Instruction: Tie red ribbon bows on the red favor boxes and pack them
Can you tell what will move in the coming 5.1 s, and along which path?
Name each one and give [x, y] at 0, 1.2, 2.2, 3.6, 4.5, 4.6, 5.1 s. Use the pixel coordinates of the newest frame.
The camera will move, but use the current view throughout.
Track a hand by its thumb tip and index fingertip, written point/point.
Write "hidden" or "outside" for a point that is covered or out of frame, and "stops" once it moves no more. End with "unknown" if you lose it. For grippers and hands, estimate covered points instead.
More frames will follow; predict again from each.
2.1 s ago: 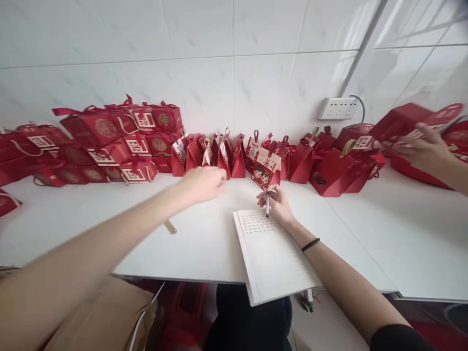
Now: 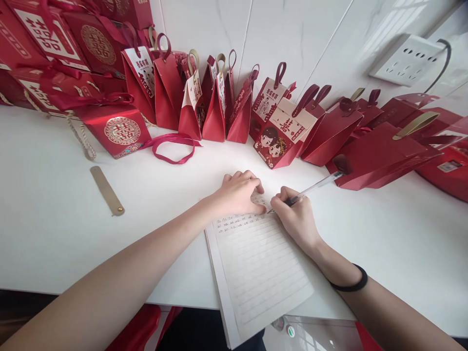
red favor box with ribbon bow and gold emblem: [117, 130] [117, 130] [131, 133] [278, 155] [257, 177] [258, 177] [257, 181]
black and clear pen: [306, 192] [310, 228] stops
white lined notebook: [257, 268] [291, 318] stops
left hand: [266, 210]/[259, 198] [177, 126]/[172, 103] [121, 129]/[94, 118] [228, 146]/[224, 124] [252, 178]/[253, 149] [252, 178]/[253, 148] [249, 171]/[257, 153]
right hand: [273, 203]/[284, 211] [284, 182]/[277, 169] [282, 185]/[272, 186] [285, 184]/[303, 137] [309, 175]/[293, 144] [298, 176]/[288, 153] [299, 160]/[284, 174]

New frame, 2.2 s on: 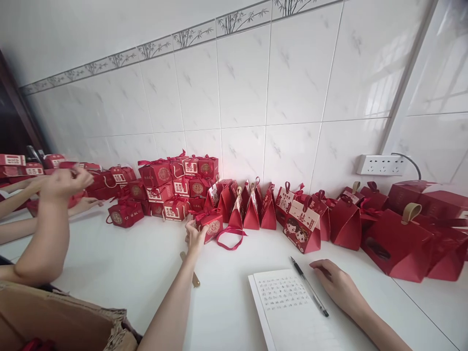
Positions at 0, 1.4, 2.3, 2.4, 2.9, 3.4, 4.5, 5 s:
red favor box with ribbon bow and gold emblem: [209, 226] [300, 241] [290, 258] [290, 258] [291, 261] stops
left hand: [207, 225]/[196, 220] [267, 237]/[263, 223] [286, 258]/[282, 237] [286, 259]/[283, 237] [283, 253]/[285, 241] [275, 242]/[276, 242] [284, 244]/[284, 239] [280, 240]/[282, 238]
right hand: [317, 267]/[311, 269] [309, 264]/[311, 230] [323, 257]/[306, 235] [316, 257]/[305, 241] [310, 246]/[308, 256] [308, 242]/[306, 251] [310, 240]/[311, 253] [309, 239]/[310, 252]

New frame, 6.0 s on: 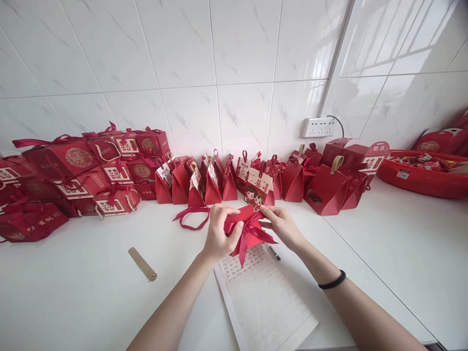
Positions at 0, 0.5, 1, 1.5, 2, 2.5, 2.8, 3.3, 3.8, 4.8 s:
left hand: [241, 222]/[240, 216] [245, 226]/[243, 227] [246, 227]/[246, 228] [246, 228]/[246, 232] [243, 231]/[245, 230] [245, 230]/[245, 230] [245, 230]/[246, 230] [246, 229]/[246, 229] [246, 228]/[246, 231] [242, 217]/[238, 220]
right hand: [259, 204]/[256, 218] [268, 197]/[268, 211] [228, 260]/[236, 282] [222, 264]/[232, 296] [221, 265]/[233, 299] [219, 278]/[231, 314] [261, 259]/[283, 277] [262, 243]/[276, 270] [275, 257]/[290, 276] [257, 214]/[268, 223]

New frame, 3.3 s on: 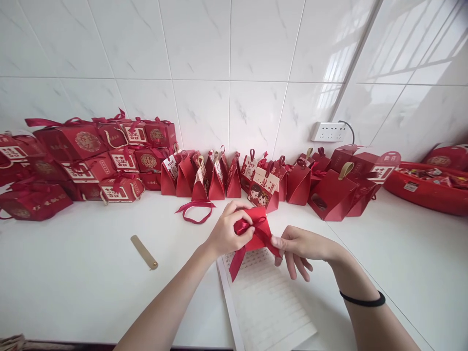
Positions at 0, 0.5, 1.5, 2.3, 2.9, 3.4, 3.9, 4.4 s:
left hand: [251, 226]/[251, 227] [251, 226]/[250, 228] [247, 214]/[243, 217] [238, 210]/[237, 215] [238, 210]/[237, 214] [254, 219]/[240, 199] [251, 220]/[240, 201] [251, 220]/[240, 203]
right hand: [267, 242]/[278, 269] [278, 257]/[292, 277] [264, 212]/[273, 222] [263, 211]/[273, 222] [267, 207]/[276, 221] [276, 202]/[274, 213] [235, 246]/[239, 259] [236, 250]/[241, 266]

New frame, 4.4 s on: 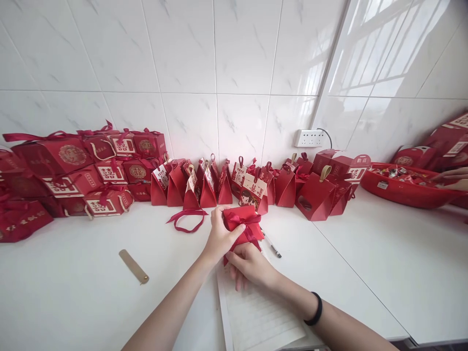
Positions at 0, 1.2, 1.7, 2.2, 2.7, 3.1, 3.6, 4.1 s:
left hand: [241, 225]/[230, 209] [242, 225]/[238, 226] [243, 225]/[235, 216] [234, 217]/[232, 222] [230, 219]/[230, 225] [232, 220]/[232, 222] [234, 217]/[233, 220] [238, 220]/[233, 209]
right hand: [228, 256]/[233, 271] [265, 254]/[271, 265] [256, 222]/[265, 225] [250, 218]/[258, 227] [254, 215]/[262, 223] [256, 212]/[261, 216] [249, 228]/[243, 231] [247, 235]/[241, 237]

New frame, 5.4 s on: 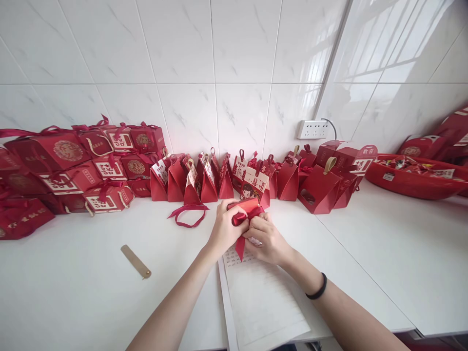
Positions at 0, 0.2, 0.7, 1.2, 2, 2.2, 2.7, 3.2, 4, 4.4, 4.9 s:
left hand: [244, 219]/[245, 219] [244, 218]/[245, 218] [241, 216]/[243, 216] [241, 218]/[231, 199] [230, 209]/[228, 213] [229, 210]/[227, 213] [227, 211]/[227, 213] [233, 209]/[233, 208] [231, 209]/[227, 204] [228, 215]/[227, 213] [247, 227]/[248, 227]
right hand: [251, 234]/[246, 241] [249, 235]/[246, 243] [247, 240]/[244, 246] [254, 209]/[260, 219] [253, 211]/[258, 217] [255, 210]/[260, 218] [257, 208]/[260, 217] [248, 228]/[259, 191] [247, 227]/[265, 193] [249, 222]/[266, 194] [250, 223]/[266, 195]

